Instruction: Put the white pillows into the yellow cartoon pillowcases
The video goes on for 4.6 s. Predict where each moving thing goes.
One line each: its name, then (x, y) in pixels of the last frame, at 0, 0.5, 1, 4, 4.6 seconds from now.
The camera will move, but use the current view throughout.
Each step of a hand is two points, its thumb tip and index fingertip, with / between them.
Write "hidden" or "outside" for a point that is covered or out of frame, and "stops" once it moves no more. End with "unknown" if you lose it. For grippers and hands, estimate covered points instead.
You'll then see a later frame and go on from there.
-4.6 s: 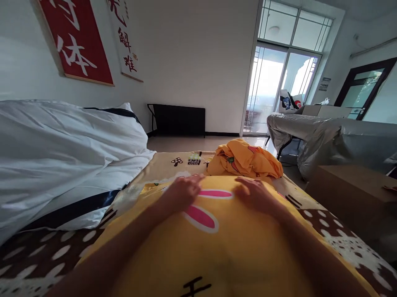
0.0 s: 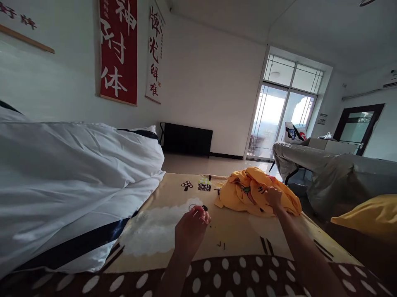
yellow cartoon pillowcase: hidden (272, 187) (263, 206) (269, 258) (278, 258)
left hand: (197, 210)/(200, 212) (199, 211)/(202, 212) (206, 210)/(230, 206) (225, 239)/(222, 251) (250, 258)/(248, 276)

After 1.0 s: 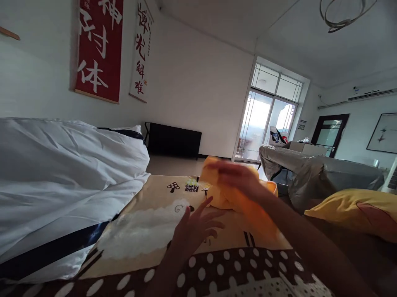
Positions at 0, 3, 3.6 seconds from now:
yellow cartoon pillowcase: (239, 196) (245, 243) (252, 242)
left hand: (191, 205)/(213, 202) (207, 230)/(204, 241) (229, 243)/(226, 258)
right hand: (220, 179)/(208, 167) (282, 208)/(281, 199) (237, 281)/(235, 270)

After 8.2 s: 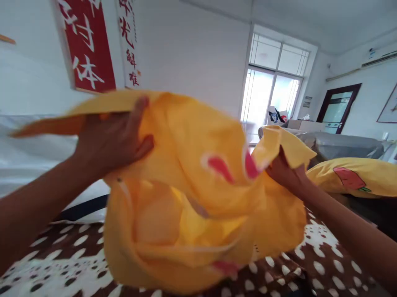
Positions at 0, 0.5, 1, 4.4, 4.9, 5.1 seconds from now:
yellow cartoon pillowcase: (198, 190) (197, 161) (194, 152) (207, 230) (204, 236) (206, 234)
left hand: (146, 129)/(125, 86) (140, 133)/(120, 100) (140, 119)/(112, 84) unknown
right hand: (273, 149)/(278, 127) (274, 144)/(287, 119) (284, 131)/(303, 105) (315, 244)/(321, 255) (313, 243)/(320, 248) unknown

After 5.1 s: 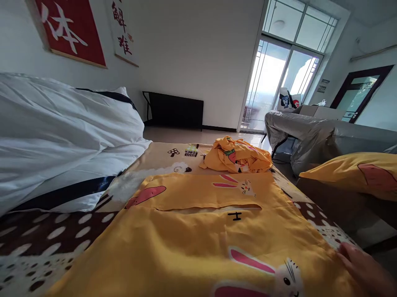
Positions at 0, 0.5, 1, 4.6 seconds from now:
yellow cartoon pillowcase: (203, 230) (208, 229) (207, 223) (206, 210)

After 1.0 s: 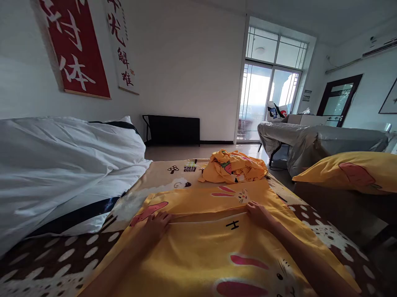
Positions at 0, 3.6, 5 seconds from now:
yellow cartoon pillowcase: (208, 233) (210, 224) (210, 224)
left hand: (168, 223)/(171, 223) (204, 203)/(207, 196) (162, 207)/(160, 202)
right hand: (248, 211)/(246, 213) (219, 204)/(215, 202) (257, 189)/(259, 184)

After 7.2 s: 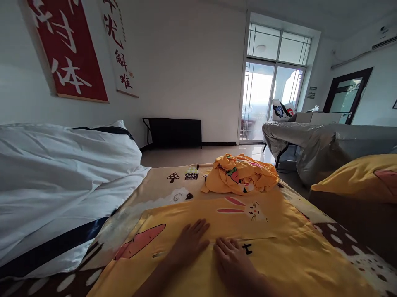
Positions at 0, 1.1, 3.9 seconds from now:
yellow cartoon pillowcase: (214, 243) (214, 243) (217, 258)
white pillow: (65, 180) (65, 180) outside
left hand: (208, 241)/(209, 225) (228, 238)/(230, 215) outside
right hand: (219, 260)/(211, 249) (227, 257)/(223, 252) outside

